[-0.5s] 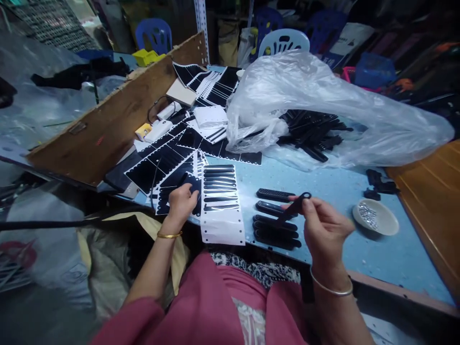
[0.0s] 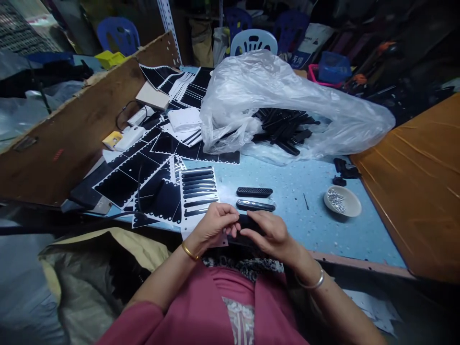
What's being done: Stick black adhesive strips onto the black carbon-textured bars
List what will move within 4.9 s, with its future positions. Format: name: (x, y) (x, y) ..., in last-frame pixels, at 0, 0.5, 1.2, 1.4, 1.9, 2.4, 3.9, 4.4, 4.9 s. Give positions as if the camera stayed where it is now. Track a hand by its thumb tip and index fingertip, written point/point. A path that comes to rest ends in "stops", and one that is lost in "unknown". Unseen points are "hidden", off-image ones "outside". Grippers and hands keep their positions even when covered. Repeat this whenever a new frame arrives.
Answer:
black adhesive strip: (244, 220) (254, 191) (250, 189) (250, 189) (249, 189) (250, 190) (256, 194) (252, 196) hidden
bunch of black carbon-textured bars: (255, 208) (255, 208) (255, 208) (255, 208) (255, 208) (255, 208) (255, 208) (255, 218) (256, 218)
left hand: (243, 215)/(238, 221) (239, 189)/(235, 188) (241, 192)/(242, 188) (241, 193)/(242, 188) (241, 193)/(242, 189) (243, 187)/(242, 188) (250, 190)/(241, 191) (246, 194)/(246, 195) (258, 223)/(253, 226)
right hand: (246, 227)/(243, 216) (271, 198)/(267, 196) (262, 191)/(259, 189) (261, 191)/(257, 189) (260, 190)/(256, 190) (260, 191)/(257, 190) (263, 192)/(269, 198) (256, 195)/(259, 200) (256, 203)/(261, 204)

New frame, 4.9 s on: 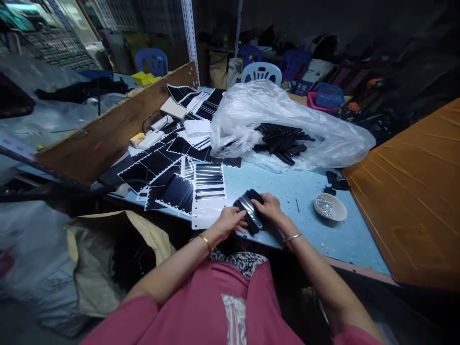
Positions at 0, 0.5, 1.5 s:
bunch of black carbon-textured bars: (249, 211) (248, 208) (147, 233)
left hand: (250, 213)/(246, 217) (244, 209)/(237, 207) (138, 243)/(140, 228)
right hand: (251, 201)/(256, 203) (251, 204)/(262, 210) (149, 241)/(162, 232)

